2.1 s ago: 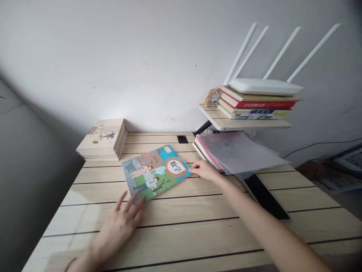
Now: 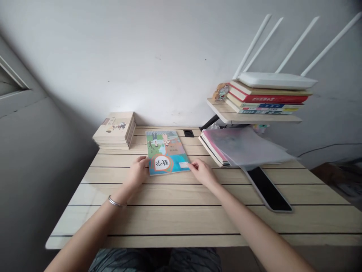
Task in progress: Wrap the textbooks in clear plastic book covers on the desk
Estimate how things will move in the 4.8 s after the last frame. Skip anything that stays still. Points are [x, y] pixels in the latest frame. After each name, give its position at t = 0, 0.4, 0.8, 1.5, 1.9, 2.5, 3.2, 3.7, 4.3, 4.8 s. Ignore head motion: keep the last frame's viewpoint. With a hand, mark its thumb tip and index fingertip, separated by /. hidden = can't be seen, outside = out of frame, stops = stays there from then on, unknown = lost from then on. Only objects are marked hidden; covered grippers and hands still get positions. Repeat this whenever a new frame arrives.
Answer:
blue illustrated math textbook: [166, 151] [166, 151] [167, 151] [165, 151] [163, 150] [165, 150] [171, 167] [163, 159] [163, 157] [160, 154]
left hand: [146, 166]/[151, 161] [154, 177]/[154, 168] [151, 177]/[152, 164] [150, 145]/[151, 140] [161, 152]/[161, 143] [149, 151]/[147, 151] [158, 179]/[154, 182] [157, 178]/[164, 171] [140, 175]/[144, 167] [151, 161]/[152, 164]
right hand: [188, 165]/[190, 167] [160, 180]/[155, 173] [180, 159]/[180, 155] [174, 149]/[174, 142] [165, 155]/[166, 146] [179, 153]/[181, 154] [182, 159]/[182, 160] [160, 166]/[155, 161] [191, 173]/[184, 168] [185, 147]/[180, 143]

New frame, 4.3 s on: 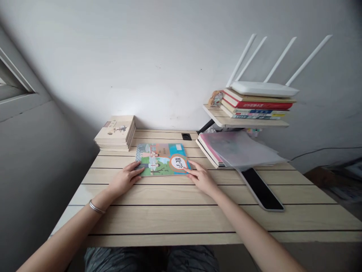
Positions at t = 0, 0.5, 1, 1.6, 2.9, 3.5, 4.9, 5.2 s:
blue illustrated math textbook: [162, 159] [160, 156] [162, 155] [164, 152] [162, 152] [168, 181] [170, 139] [165, 163]
left hand: [140, 176]/[143, 169] [150, 163]/[151, 165] [146, 158]/[144, 154] [161, 174]/[165, 167] [150, 157]/[147, 159] [152, 188]/[154, 185] [153, 151]/[155, 154] [152, 164]/[152, 170]
right hand: [189, 174]/[183, 169] [184, 149]/[179, 146] [171, 181]/[172, 158] [171, 175]/[168, 167] [177, 158]/[178, 160] [185, 185]/[184, 186] [187, 153]/[190, 157] [178, 166]/[179, 171]

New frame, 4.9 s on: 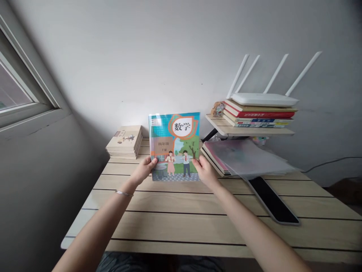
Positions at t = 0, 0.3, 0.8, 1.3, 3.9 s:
blue illustrated math textbook: [175, 147] [171, 171] [169, 176] [168, 181] [164, 145]
left hand: [160, 159]/[161, 161] [158, 171]/[158, 178] [157, 192]/[148, 183] [144, 187]/[148, 175] [152, 155]/[145, 148]
right hand: [192, 160]/[195, 165] [183, 173]/[185, 179] [186, 183]/[188, 186] [185, 184]/[181, 190] [181, 151]/[183, 151]

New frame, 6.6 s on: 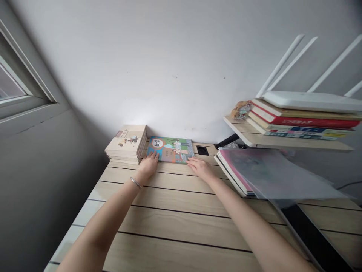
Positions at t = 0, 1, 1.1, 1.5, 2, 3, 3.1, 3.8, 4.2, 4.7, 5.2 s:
clear plastic book cover: [277, 175] [277, 175] [277, 175] [277, 175] [277, 175] [284, 178] [279, 178] [173, 192] [174, 184] [174, 187] [169, 186]
left hand: [155, 161]/[159, 156] [152, 162]/[153, 154] [159, 166]/[159, 156] [163, 168]/[161, 158] [149, 198]/[151, 185] [150, 198]/[152, 186] [151, 198]/[152, 187] [184, 230]/[187, 219] [186, 220]/[189, 223] [184, 218]/[181, 225] [183, 217]/[182, 225]
right hand: [189, 164]/[184, 163] [189, 163]/[185, 161] [189, 163]/[185, 159] [188, 164]/[183, 159] [221, 214]/[211, 210] [292, 192]/[285, 192] [281, 196]/[273, 194] [202, 233]/[198, 233] [212, 214]/[209, 213] [201, 202]/[195, 203] [195, 222]/[188, 199]

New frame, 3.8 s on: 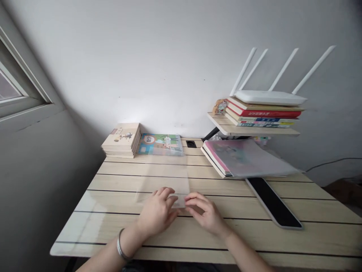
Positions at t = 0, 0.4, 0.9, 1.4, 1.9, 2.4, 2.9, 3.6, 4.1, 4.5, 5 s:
clear plastic book cover: [165, 178] [166, 172] [166, 174] [162, 173] [162, 176] [168, 187] [159, 187] [163, 194] [163, 190] [163, 198] [171, 195]
left hand: [174, 206]/[177, 198] [177, 200]/[179, 202] [175, 198]/[173, 203] [174, 198]/[173, 204] [176, 197]/[174, 205] [150, 181]/[149, 187] [109, 210]/[105, 221] [149, 227]/[158, 212] [159, 192]/[165, 180] [145, 169]/[145, 172] [117, 198]/[116, 201]
right hand: [189, 207]/[187, 208] [197, 191]/[196, 191] [188, 183]/[184, 186] [183, 197]/[178, 182] [184, 192]/[182, 188] [194, 191]/[196, 193] [214, 201]/[216, 206] [219, 210]/[222, 214] [219, 164]/[214, 167] [177, 154]/[173, 153] [227, 172]/[224, 164]

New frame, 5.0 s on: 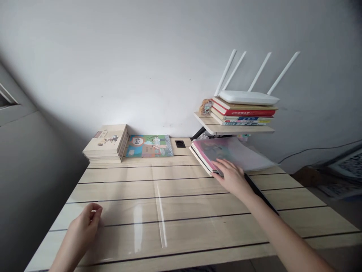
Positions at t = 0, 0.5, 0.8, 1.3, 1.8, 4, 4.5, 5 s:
stack of translucent plastic book covers: [234, 153] [234, 153] [234, 153] [238, 152] [242, 160] [106, 144] stops
pink illustrated textbook: [221, 153] [221, 153] [221, 153] [221, 153] [221, 153] [228, 153] [228, 152] [227, 157]
left hand: [102, 210]/[100, 213] [106, 212]/[106, 216] [104, 210]/[105, 214] [106, 208]/[106, 211] [104, 205]/[103, 204] [87, 148]/[83, 150] [82, 140]/[75, 137] [168, 177]/[172, 178]
right hand: [214, 171]/[211, 163] [204, 169]/[201, 160] [218, 170]/[213, 164] [250, 165]/[249, 166] [258, 172]/[266, 174] [213, 169]/[210, 163] [221, 162]/[218, 162] [228, 167]/[233, 172]

